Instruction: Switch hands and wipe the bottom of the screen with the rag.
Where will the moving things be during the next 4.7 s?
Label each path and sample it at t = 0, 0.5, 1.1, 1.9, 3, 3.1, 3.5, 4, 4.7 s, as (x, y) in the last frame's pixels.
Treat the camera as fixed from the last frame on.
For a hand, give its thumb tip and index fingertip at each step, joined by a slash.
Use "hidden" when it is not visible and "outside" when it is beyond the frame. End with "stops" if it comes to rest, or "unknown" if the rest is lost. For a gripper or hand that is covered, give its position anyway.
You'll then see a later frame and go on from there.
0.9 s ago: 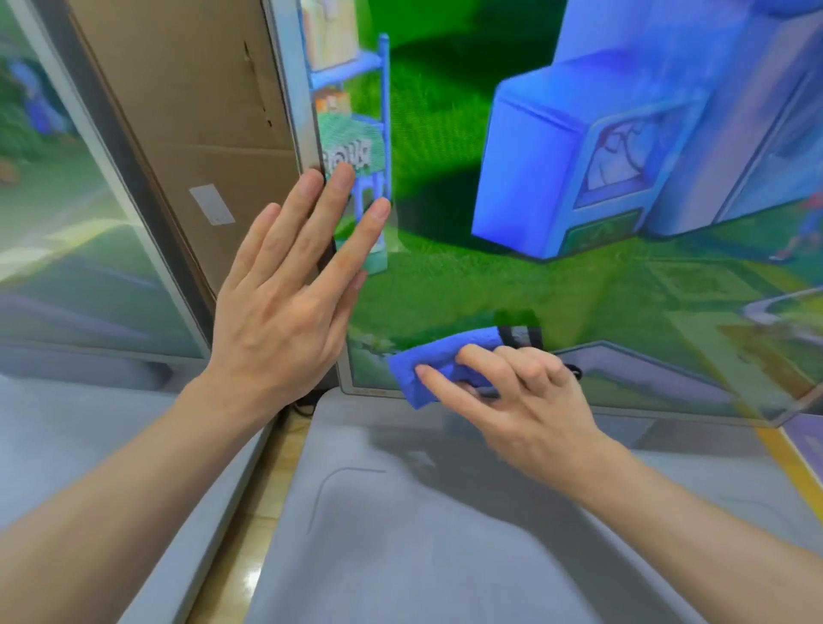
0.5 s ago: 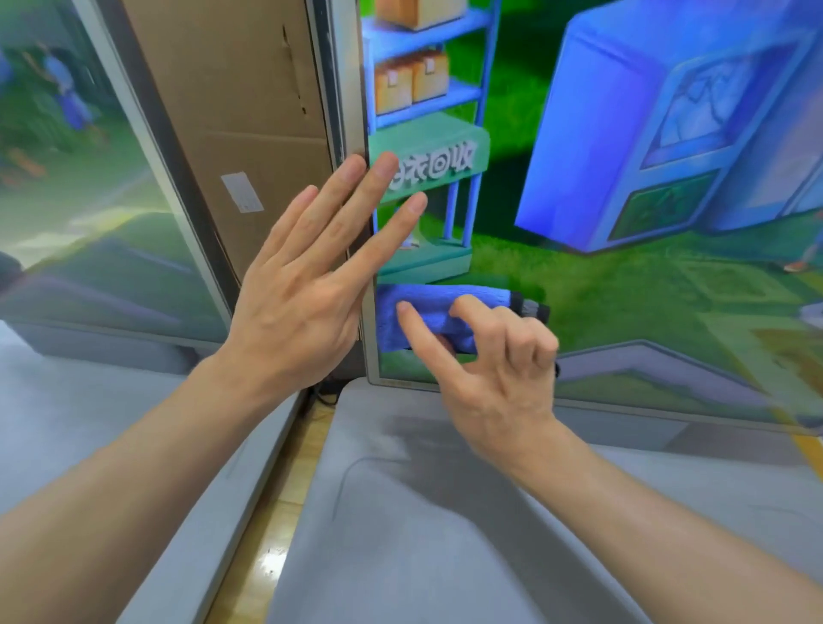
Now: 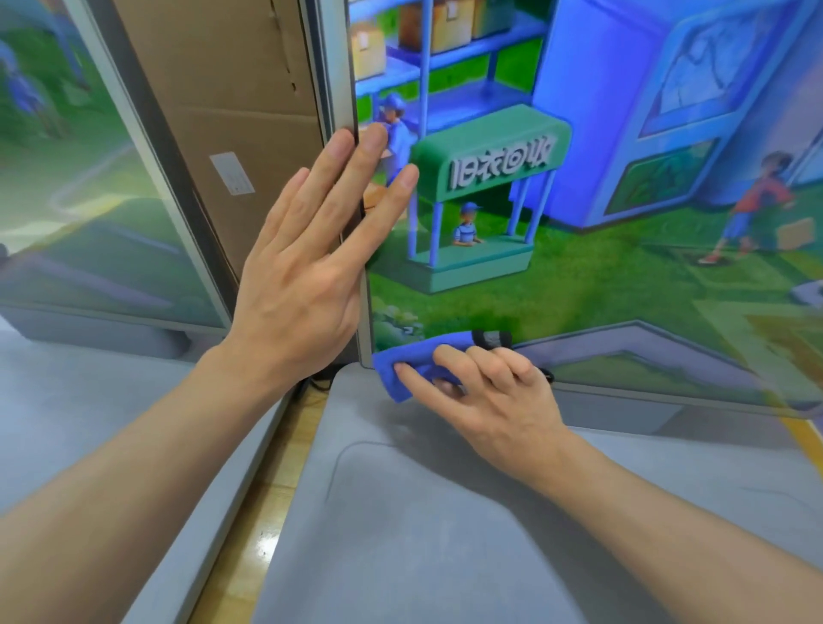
folded blue rag with black trim: (440, 360) (444, 357) (503, 340) (547, 365) (661, 386) (700, 361) (641, 388) (776, 360) outside
left hand: (341, 223)/(392, 155) (345, 232)/(395, 160) (374, 245)/(395, 163) (471, 299)/(504, 235) (536, 318)/(574, 254) (544, 315)/(569, 254) (580, 330)/(612, 267) (629, 337)/(671, 271) (628, 344)/(667, 288)
right hand: (450, 366)/(412, 352) (449, 359)/(410, 344) (511, 339)/(464, 323) (556, 361)/(509, 348) (666, 383)/(625, 373) (716, 359)/(666, 344) (642, 388)/(613, 378) (804, 361)/(739, 335) outside/(802, 351)

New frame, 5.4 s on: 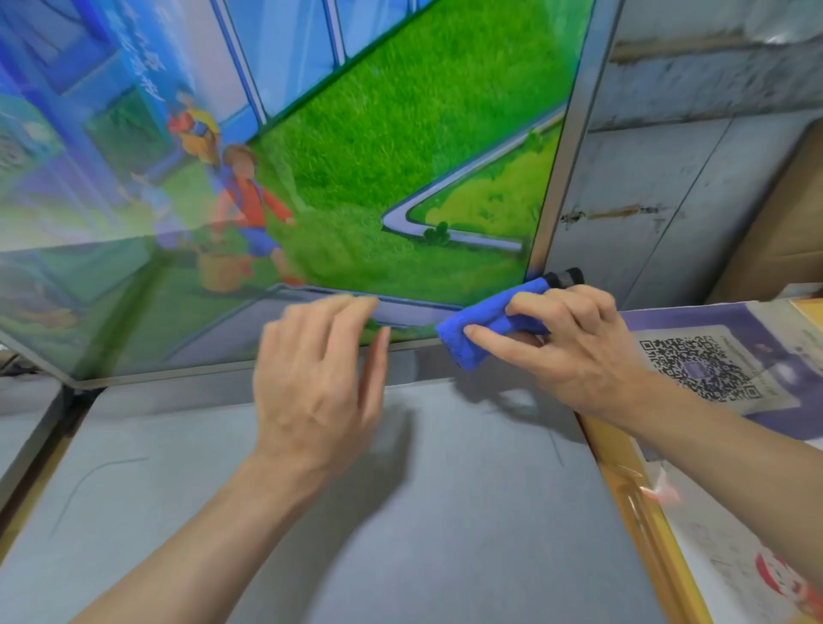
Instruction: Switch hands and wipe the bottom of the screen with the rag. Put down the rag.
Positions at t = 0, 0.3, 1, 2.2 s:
folded blue rag with black trim: (507, 316) (492, 297) (519, 375) (591, 517)
left hand: (375, 321)/(360, 292) (439, 302)/(419, 303) (477, 411)/(461, 431) (590, 603)/(569, 557)
right hand: (532, 307)/(475, 310) (515, 280)/(455, 275) (526, 327)/(527, 344) (571, 457)/(594, 393)

